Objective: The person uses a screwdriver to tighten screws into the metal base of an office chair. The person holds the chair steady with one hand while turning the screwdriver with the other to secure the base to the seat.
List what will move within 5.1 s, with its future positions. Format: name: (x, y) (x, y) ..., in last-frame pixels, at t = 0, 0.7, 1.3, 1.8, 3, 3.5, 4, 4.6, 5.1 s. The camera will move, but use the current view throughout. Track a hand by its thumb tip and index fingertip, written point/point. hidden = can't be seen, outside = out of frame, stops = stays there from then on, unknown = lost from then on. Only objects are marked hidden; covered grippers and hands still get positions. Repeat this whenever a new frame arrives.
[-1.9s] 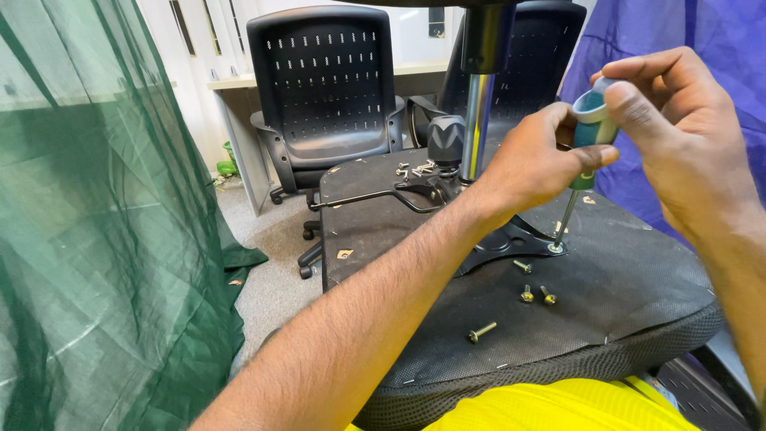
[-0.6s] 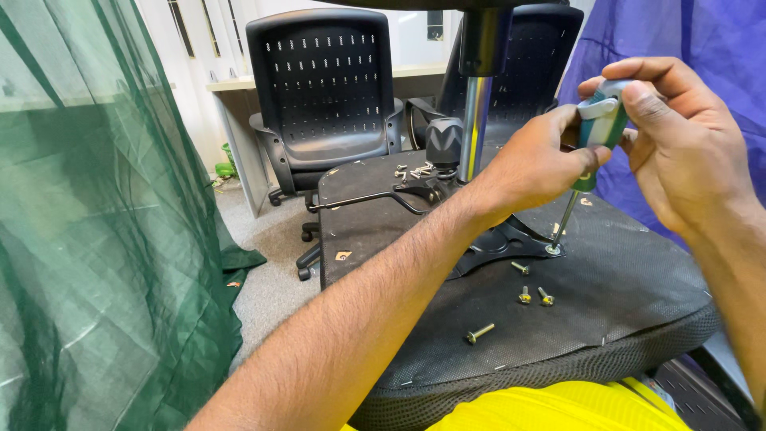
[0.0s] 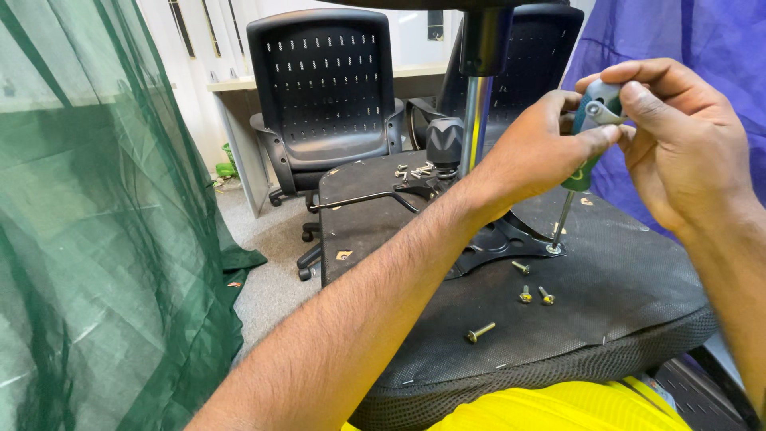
green and gray screwdriver: (583, 158) (579, 158) (583, 158) (587, 160) (557, 233) (566, 200) (576, 165) (576, 165) (587, 159)
left hand: (618, 134)/(588, 107) (612, 144)/(597, 128) (614, 150)/(602, 133) (623, 176)/(581, 148) outside/(642, 55) (544, 33)/(676, 32) (560, 146)/(554, 122) (600, 147)/(598, 132) (510, 121)/(482, 86)
right hand: (635, 87)/(619, 77) (612, 96)/(611, 73) (612, 97)/(615, 74) (590, 108)/(607, 89) (620, 80)/(634, 56) (620, 88)/(625, 58) (610, 124)/(599, 89) (600, 97)/(594, 81) (586, 113)/(615, 77)

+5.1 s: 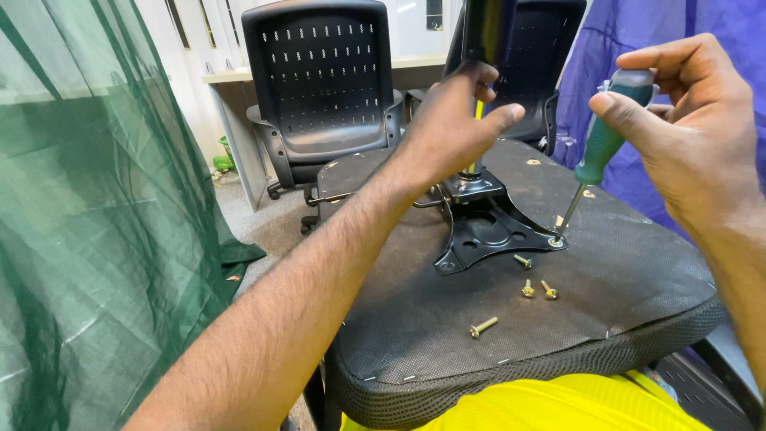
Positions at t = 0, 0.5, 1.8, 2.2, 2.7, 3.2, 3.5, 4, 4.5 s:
left hand: (517, 113)/(488, 76) (492, 21)/(501, 15) (618, 139)/(618, 126) (638, 144)/(611, 127) (624, 148)/(589, 121) (606, 140)/(605, 117) (636, 158)/(604, 121) (612, 139)/(606, 115) (616, 128)/(618, 129)
right hand: (598, 105)/(630, 67) (611, 103)/(629, 62) (649, 87)/(635, 59) (620, 90)/(639, 66) (614, 100)/(638, 67) (667, 76)/(648, 57) (617, 95)/(648, 68) (674, 66)/(641, 58) (650, 75)/(642, 56)

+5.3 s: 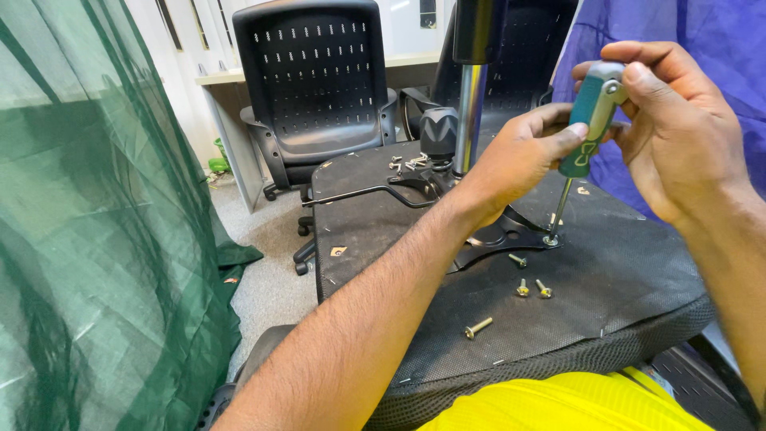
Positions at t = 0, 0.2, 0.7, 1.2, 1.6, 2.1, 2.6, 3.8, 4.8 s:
left hand: (586, 126)/(591, 113) (608, 145)/(576, 122) (586, 128)/(586, 108) (585, 125)/(581, 107) (609, 148)/(577, 122) (587, 135)/(584, 113) (585, 126)/(579, 108) (610, 157)/(576, 130) (589, 136)/(586, 110)
right hand: (634, 71)/(619, 55) (585, 97)/(611, 64) (625, 72)/(600, 55) (618, 74)/(609, 55) (572, 103)/(609, 63) (622, 78)/(605, 57) (608, 81)/(608, 52) (573, 98)/(608, 63) (630, 73)/(614, 60)

